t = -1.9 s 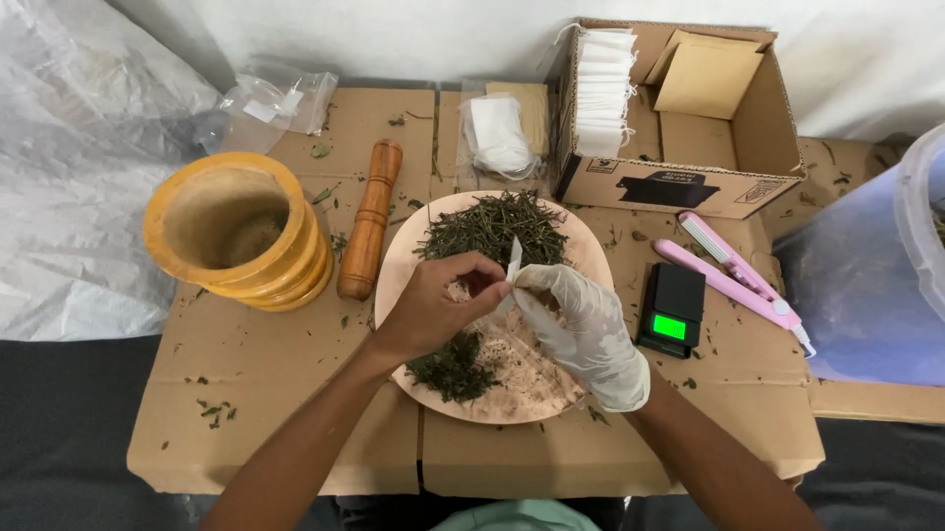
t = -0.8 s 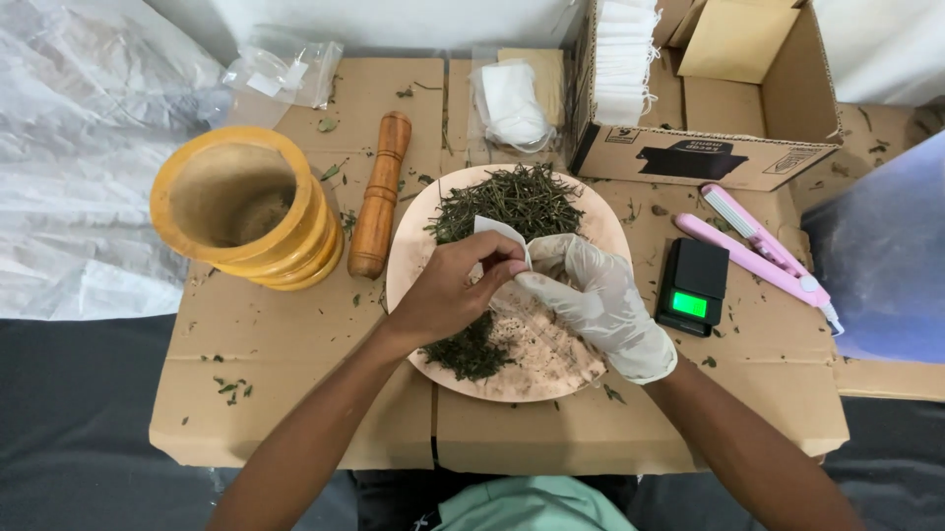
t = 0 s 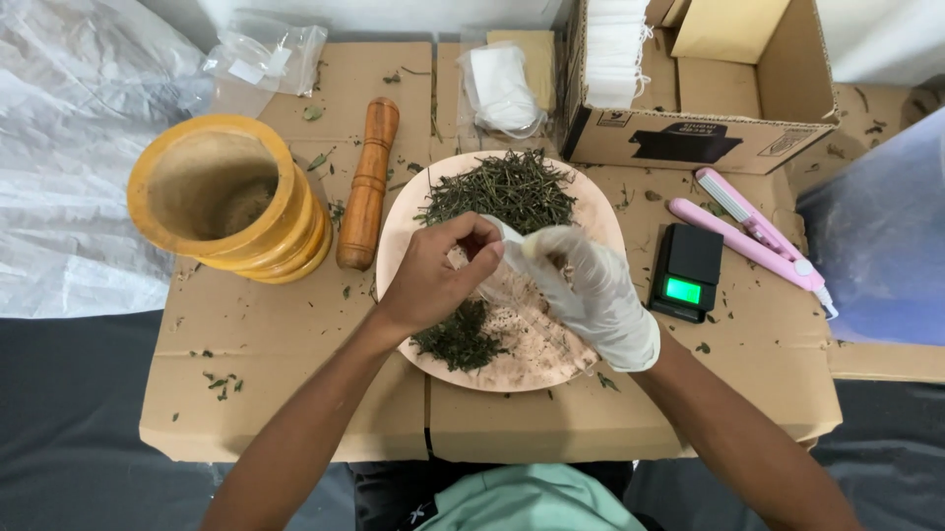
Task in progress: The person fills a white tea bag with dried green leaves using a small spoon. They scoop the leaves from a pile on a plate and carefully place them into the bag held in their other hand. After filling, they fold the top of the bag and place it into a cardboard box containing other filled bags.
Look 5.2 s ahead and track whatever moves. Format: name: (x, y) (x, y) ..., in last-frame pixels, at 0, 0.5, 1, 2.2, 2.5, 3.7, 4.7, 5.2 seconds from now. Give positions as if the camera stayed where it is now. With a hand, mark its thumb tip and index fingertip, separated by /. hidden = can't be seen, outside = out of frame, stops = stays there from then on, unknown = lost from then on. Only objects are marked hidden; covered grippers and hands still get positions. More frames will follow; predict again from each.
white tea bag: (501, 248) (498, 261) (495, 251) (523, 273) (523, 274) (492, 237) (427, 233) (445, 244)
clear plastic spoon: hidden hidden hidden hidden hidden hidden (526, 249) (553, 228)
left hand: (505, 244)/(506, 252) (499, 254)/(496, 260) (513, 242)/(522, 230) (519, 260)/(540, 253) (520, 261)/(541, 254) (506, 249)/(501, 224) (431, 257)/(439, 204) (460, 272)/(458, 212)
right hand: (522, 250)/(523, 250) (514, 273)/(497, 261) (524, 258)/(528, 251) (521, 297)/(515, 270) (528, 300)/(523, 271) (531, 253)/(527, 223) (527, 270)/(507, 261) (540, 237)/(537, 251)

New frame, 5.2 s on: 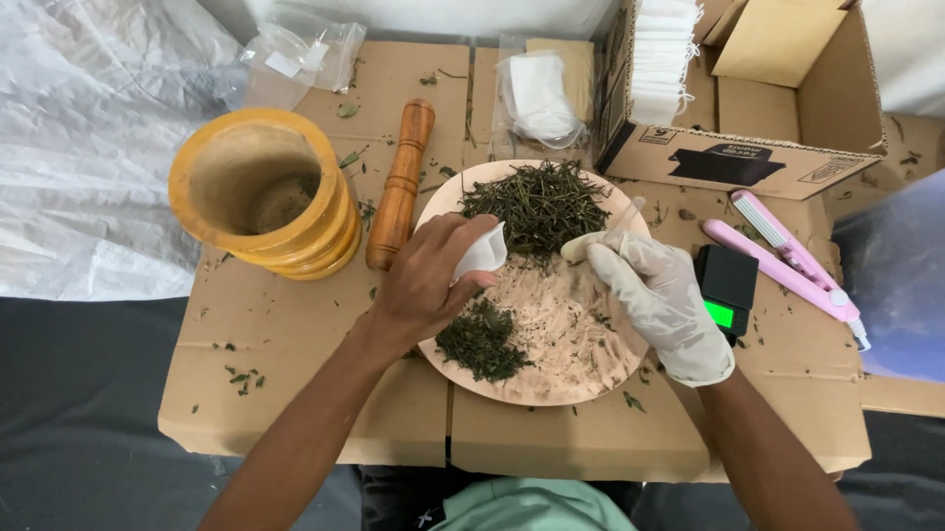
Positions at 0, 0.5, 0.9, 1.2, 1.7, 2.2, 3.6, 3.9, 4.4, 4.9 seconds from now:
clear plastic spoon: (594, 243) (596, 241) (576, 257) (573, 254) (584, 247) (593, 244) (568, 270) (535, 311) (525, 315) (534, 295)
right hand: (579, 252)/(575, 265) (571, 242)/(574, 239) (565, 252)/(568, 246) (563, 249)/(567, 251) (567, 244)/(567, 242) (582, 246)/(577, 239) (567, 270)/(561, 277) (549, 304)/(540, 312) (527, 316)/(525, 313) (544, 281)/(533, 291)

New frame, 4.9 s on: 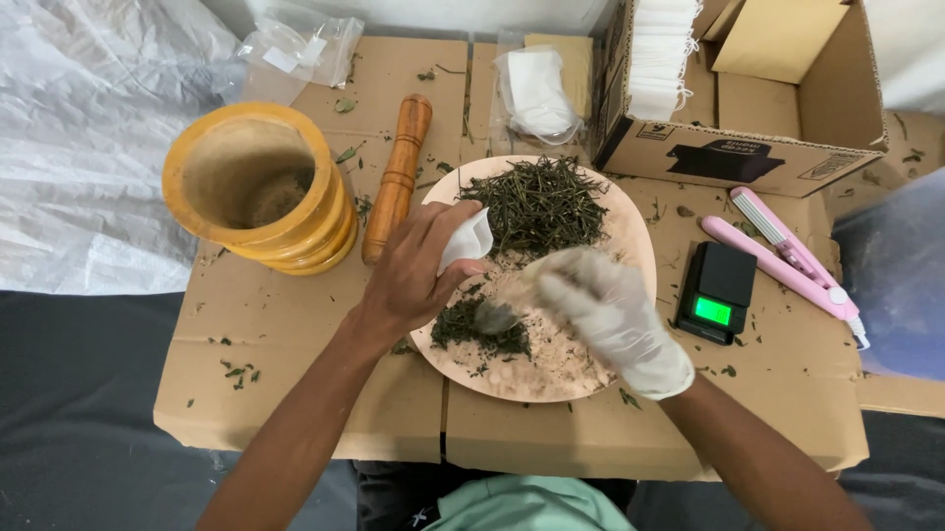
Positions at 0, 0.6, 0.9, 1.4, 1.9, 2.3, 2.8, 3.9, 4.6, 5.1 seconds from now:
white tea bag: (468, 240) (469, 241) (472, 243) (472, 240) (472, 238) (474, 244) (487, 256) stops
clear plastic spoon: (529, 292) (564, 290) (550, 290) (542, 284) (534, 286) (582, 252) (609, 234) (561, 231) (570, 235) (584, 230)
left hand: (479, 273)/(479, 207) (483, 271)/(482, 209) (485, 274)/(484, 212) (484, 266)/(483, 208) (482, 260)/(482, 208) (492, 276)/(487, 210) (507, 291)/(503, 219) (494, 283)/(498, 223) (502, 278)/(494, 216) (502, 281)/(496, 216)
right hand: (539, 277)/(527, 287) (547, 291)/(551, 300) (542, 260)/(543, 275) (526, 266)/(533, 274) (522, 264)/(521, 265) (590, 229)/(583, 238) (611, 211)/(613, 209) (566, 237)/(557, 207) (588, 199)/(557, 213) (610, 195)/(585, 209)

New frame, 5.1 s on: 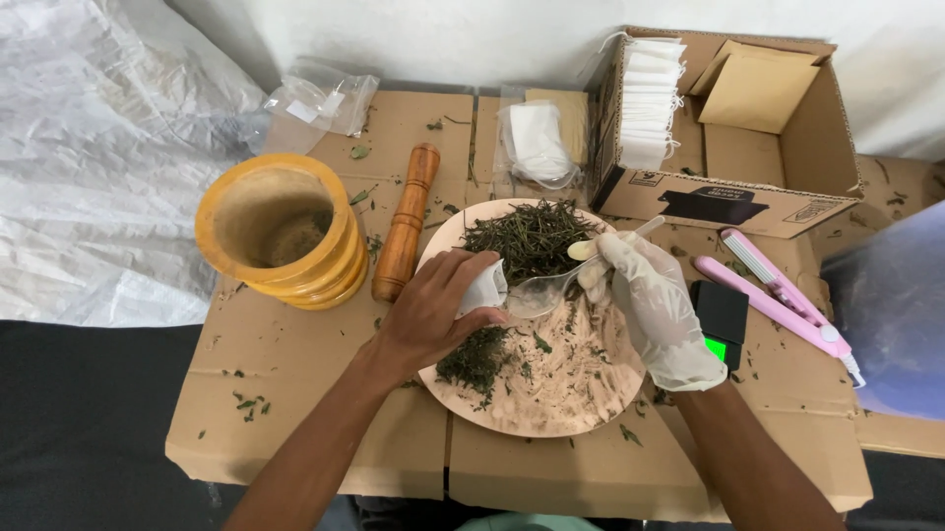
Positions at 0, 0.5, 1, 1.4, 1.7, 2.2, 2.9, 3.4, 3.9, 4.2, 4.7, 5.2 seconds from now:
white tea bag: (484, 289) (482, 286) (481, 287) (482, 286) (482, 287) (481, 288) (479, 284) (483, 287) (483, 286) (482, 283) (462, 270) (463, 274)
clear plastic spoon: (580, 268) (608, 259) (547, 295) (552, 286) (532, 292) (530, 297) (537, 295) (594, 251) (547, 293) (579, 272) (526, 286) (527, 303)
left hand: (504, 317)/(498, 255) (501, 312)/(496, 256) (502, 313)/(499, 256) (503, 313)/(498, 256) (502, 310)/(499, 254) (503, 311)/(498, 254) (500, 310)/(494, 253) (504, 314)/(497, 252) (509, 315)/(496, 247) (507, 309)/(490, 246) (490, 300)/(467, 238) (486, 294)/(471, 241)
right hand: (603, 237)/(581, 248) (618, 229)/(600, 248) (547, 274)/(540, 299) (555, 262)/(544, 277) (544, 262)/(528, 274) (537, 283)/(526, 294) (544, 271)/(533, 289) (599, 225)/(596, 225) (561, 304)/(553, 282) (591, 275)/(585, 270) (535, 268)/(522, 266) (527, 282)/(513, 296)

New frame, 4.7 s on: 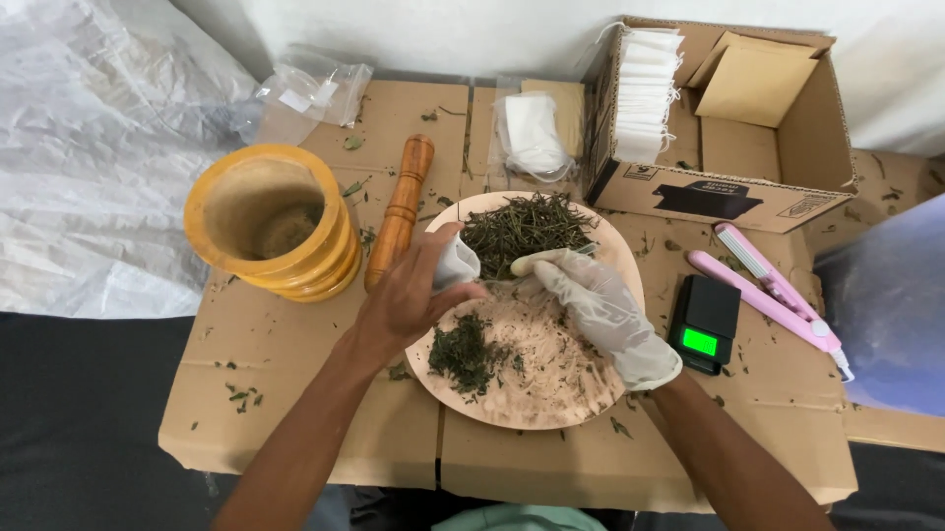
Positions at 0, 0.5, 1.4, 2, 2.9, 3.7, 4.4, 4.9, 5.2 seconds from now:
white tea bag: (456, 263) (456, 267) (475, 288) (482, 299) (488, 298) (462, 270) (465, 274) stops
clear plastic spoon: (520, 280) (521, 297) (593, 253) (567, 259) (521, 307) (510, 300) (546, 303) (533, 309) (525, 305)
left hand: (484, 293)/(461, 231) (479, 288)/(465, 234) (493, 307)/(491, 257) (502, 325)/(499, 268) (505, 319)/(505, 264) (480, 285)/(471, 237) (488, 286)/(479, 239) stops
right hand: (528, 262)/(516, 260) (521, 276)/(506, 289) (610, 221)/(593, 229) (579, 236)/(559, 246) (530, 325)/(516, 304) (525, 278)/(507, 280) (538, 282)/(535, 298) (519, 291)/(517, 299) (516, 290)/(510, 293)

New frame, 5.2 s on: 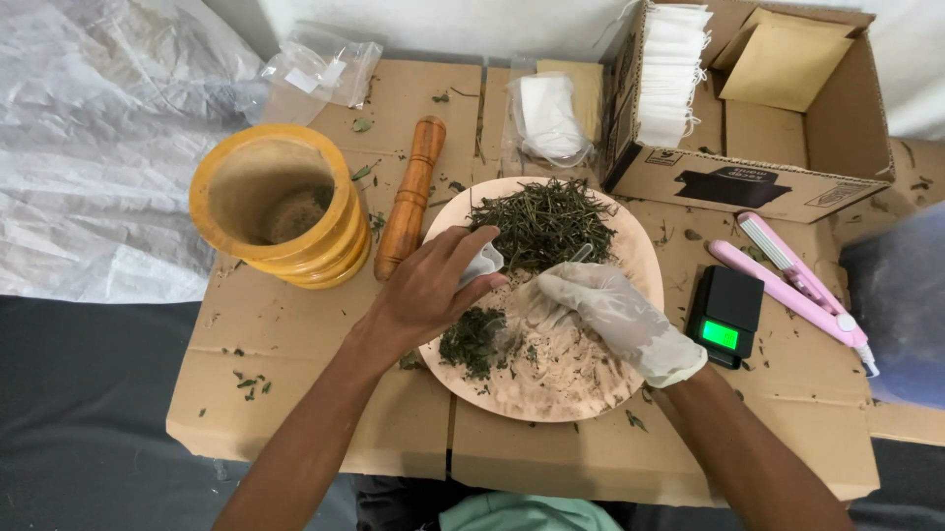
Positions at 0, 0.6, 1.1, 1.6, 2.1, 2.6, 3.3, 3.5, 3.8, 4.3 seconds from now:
clear plastic spoon: (542, 295) (584, 261) (600, 236) (559, 260) (543, 280) (578, 251) (536, 278) (538, 276) (550, 272) (552, 269)
left hand: (503, 277)/(498, 229) (493, 270)/(482, 222) (512, 289)/(506, 230) (512, 296)/(511, 242) (514, 294)/(511, 238) (505, 282)/(497, 230) (503, 276)/(496, 228) (505, 280)/(498, 228) (501, 284)/(487, 236) (489, 277)/(475, 245)
right hand: (533, 279)/(525, 282) (593, 230)/(580, 237) (598, 209)/(597, 212) (574, 256)/(556, 247) (567, 294)/(556, 270) (591, 231)/(568, 237) (547, 257)/(530, 273) (549, 257)/(530, 274) (566, 240)/(547, 258) (555, 236)/(537, 247)

